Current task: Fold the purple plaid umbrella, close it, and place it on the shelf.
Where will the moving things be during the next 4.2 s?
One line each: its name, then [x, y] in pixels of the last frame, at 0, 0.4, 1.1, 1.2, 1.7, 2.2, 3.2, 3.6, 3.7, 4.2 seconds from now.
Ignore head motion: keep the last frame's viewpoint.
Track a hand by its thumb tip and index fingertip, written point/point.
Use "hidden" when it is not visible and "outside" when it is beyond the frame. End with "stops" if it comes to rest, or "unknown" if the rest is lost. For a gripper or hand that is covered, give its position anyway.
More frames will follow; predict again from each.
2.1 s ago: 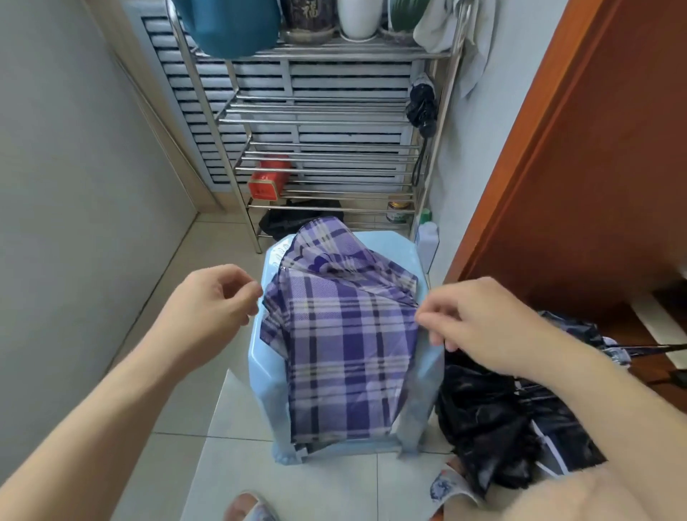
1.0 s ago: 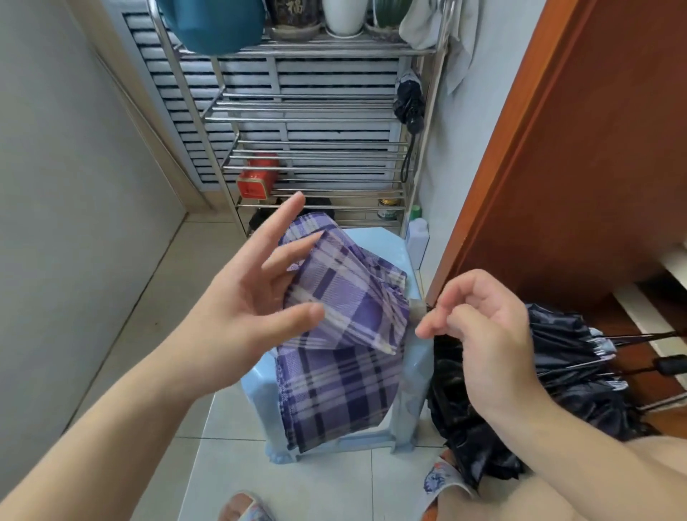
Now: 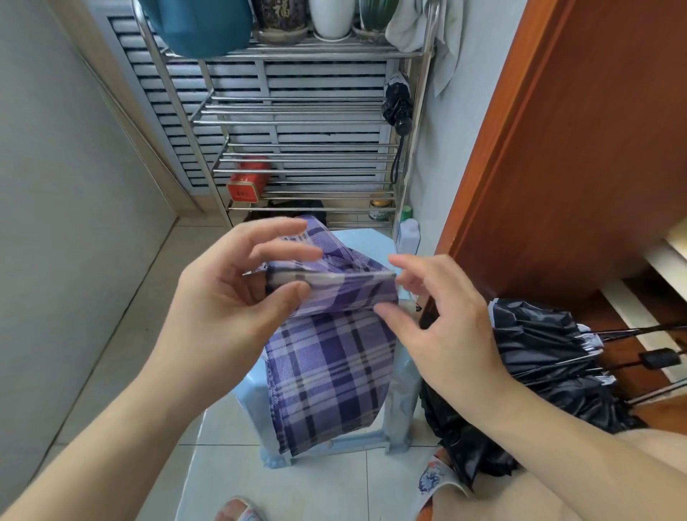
left hand: [305, 293]/[309, 237] [222, 280]/[231, 276] [271, 233]/[277, 249] [271, 233]/[275, 243] [265, 236]/[285, 220] [267, 237]/[288, 214] [263, 239]/[274, 203] [262, 237]/[274, 205] [269, 235]/[282, 202] [268, 234]/[277, 206]
right hand: [379, 302]/[387, 261] [363, 374]/[363, 382] [349, 261]/[341, 251] [350, 263]/[345, 257] [394, 239]/[388, 245] [355, 260]/[349, 243] [365, 254]/[369, 223] [381, 247]/[382, 221] [372, 248]/[373, 220] [361, 266]/[377, 242]

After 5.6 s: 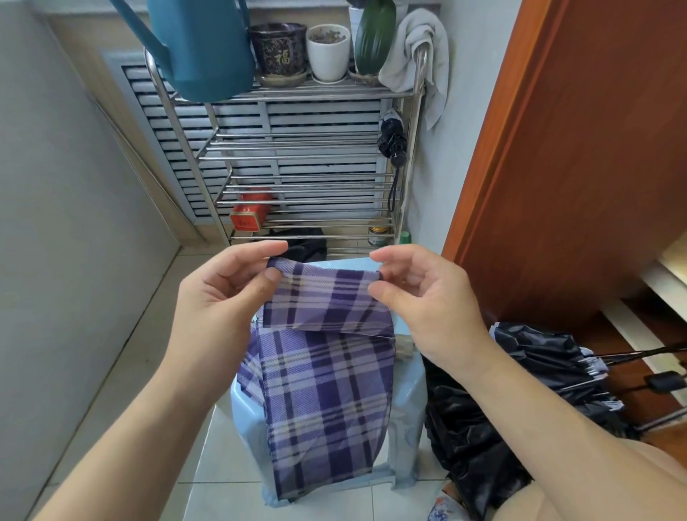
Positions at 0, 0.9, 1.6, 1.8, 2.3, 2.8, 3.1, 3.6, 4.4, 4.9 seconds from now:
purple plaid umbrella: [324, 352] [321, 363] [332, 370] [335, 367] [330, 336] [332, 335] [330, 335] [330, 345] [322, 365] [328, 355]
left hand: [275, 274]/[283, 248] [218, 274]/[235, 273] [263, 343]/[268, 341] [263, 340]/[265, 344] [233, 333]/[241, 318] [265, 323]/[272, 323] [254, 324]/[264, 326] [309, 322]/[297, 264] [283, 341]/[278, 358] [288, 350]/[298, 350]
right hand: [369, 284]/[371, 255] [379, 325]/[381, 328] [407, 342]/[417, 364] [409, 346]/[413, 355] [414, 335]/[394, 335] [364, 278]/[362, 280] [374, 251]/[374, 252] [375, 294]/[369, 260] [379, 350]/[382, 354] [395, 347]/[384, 319]

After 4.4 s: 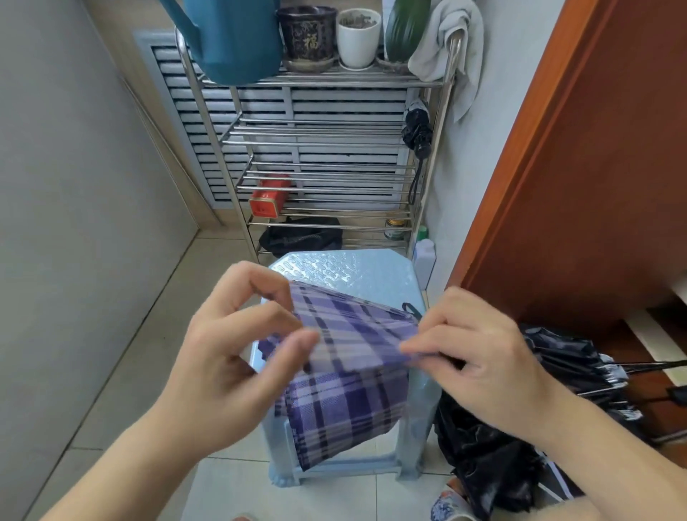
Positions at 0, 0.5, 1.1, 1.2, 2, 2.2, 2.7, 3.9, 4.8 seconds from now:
purple plaid umbrella: [346, 349] [345, 342] [353, 335] [354, 336] [346, 328] [342, 334] [337, 286] [338, 314] [346, 312]
left hand: [311, 322]/[304, 340] [308, 334]/[317, 335] [285, 321]/[294, 303] [282, 325]/[293, 311] [281, 295]/[280, 279] [283, 304]/[288, 293] [227, 289]/[232, 274] [299, 352]/[289, 347] [271, 320]/[267, 328]
right hand: [402, 339]/[405, 343] [412, 339]/[402, 311] [432, 291]/[428, 296] [426, 288]/[421, 308] [437, 329]/[426, 321] [414, 311]/[413, 297] [391, 308]/[388, 342] [356, 372]/[347, 311] [392, 303]/[402, 299]

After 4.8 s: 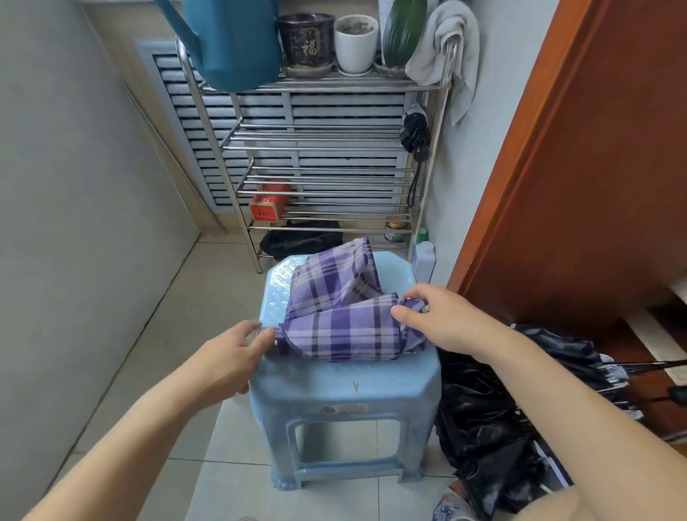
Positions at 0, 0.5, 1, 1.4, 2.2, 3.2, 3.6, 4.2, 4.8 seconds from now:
purple plaid umbrella: [346, 314] [338, 333] [331, 295] [312, 284] [341, 314] [326, 316] [342, 313] [329, 319] [323, 312]
left hand: [272, 323]/[268, 331] [280, 392]/[275, 361] [268, 298]/[272, 294] [237, 259]/[232, 259] [291, 392]/[303, 403] [247, 260]/[242, 276] [281, 310]/[285, 309] [285, 273]/[256, 231] [268, 263]/[234, 238]
right hand: [391, 304]/[401, 301] [420, 340]/[401, 321] [387, 272]/[385, 279] [405, 249]/[400, 257] [439, 268]/[435, 271] [291, 220]/[277, 195] [329, 233]/[294, 183] [294, 192]/[274, 192] [295, 183]/[279, 189]

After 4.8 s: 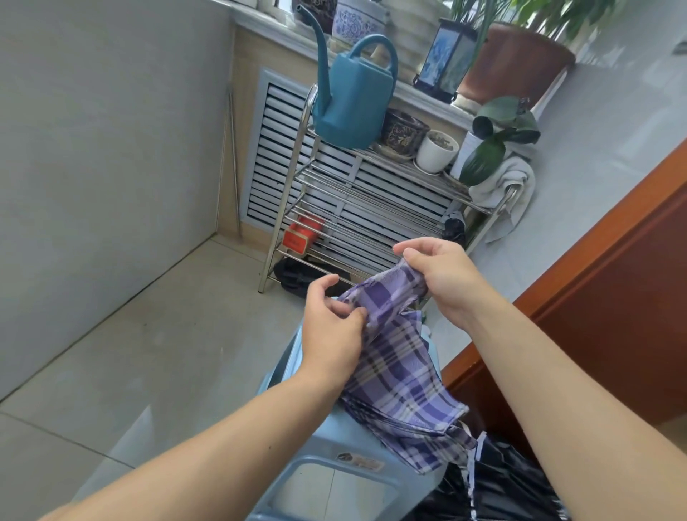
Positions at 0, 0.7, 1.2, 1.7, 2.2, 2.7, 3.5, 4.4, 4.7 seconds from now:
purple plaid umbrella: [395, 365] [391, 364] [392, 362] [396, 364] [388, 362] [384, 359] [372, 348] [393, 384] [399, 388]
left hand: [363, 306]/[339, 273] [341, 289]/[340, 279] [357, 298]/[335, 271] [372, 291]/[352, 255] [336, 285]/[345, 259] [348, 284]/[348, 287] [296, 248]/[300, 257] [307, 375]/[314, 358] [305, 361]/[330, 358]
right hand: [407, 252]/[392, 251] [401, 248]/[394, 244] [395, 246]/[392, 240] [403, 245]/[396, 240] [413, 249]/[405, 244] [410, 251]/[402, 247] [416, 252]/[412, 238] [467, 427]/[472, 433] [475, 394]/[491, 403]

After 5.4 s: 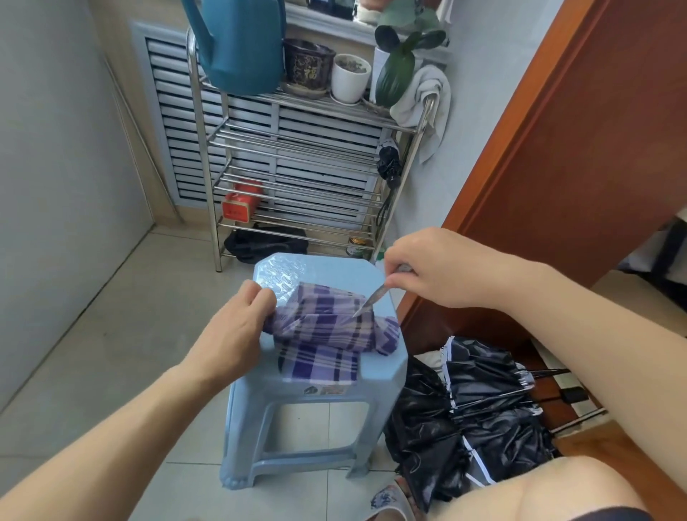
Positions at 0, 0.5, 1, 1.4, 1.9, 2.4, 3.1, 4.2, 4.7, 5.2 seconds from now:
purple plaid umbrella: [327, 325] [322, 329] [321, 338] [315, 323] [315, 318] [327, 343] [312, 341] [309, 332] [310, 337] [315, 341]
left hand: [248, 333]/[263, 322] [264, 329]/[253, 325] [250, 348]/[255, 336] [253, 345]/[265, 322] [257, 330]/[249, 321] [257, 348]/[254, 340] [264, 345]/[264, 318] [271, 351]/[278, 335] [258, 350]/[271, 345] [250, 356]/[270, 348]
right hand: [382, 279]/[392, 282] [376, 277]/[386, 279] [369, 282]/[381, 284] [367, 299]/[384, 299] [363, 274]/[367, 278] [352, 283]/[350, 285] [349, 307]/[347, 307] [347, 336]/[344, 334] [333, 322]/[329, 319] [338, 314]/[332, 315]

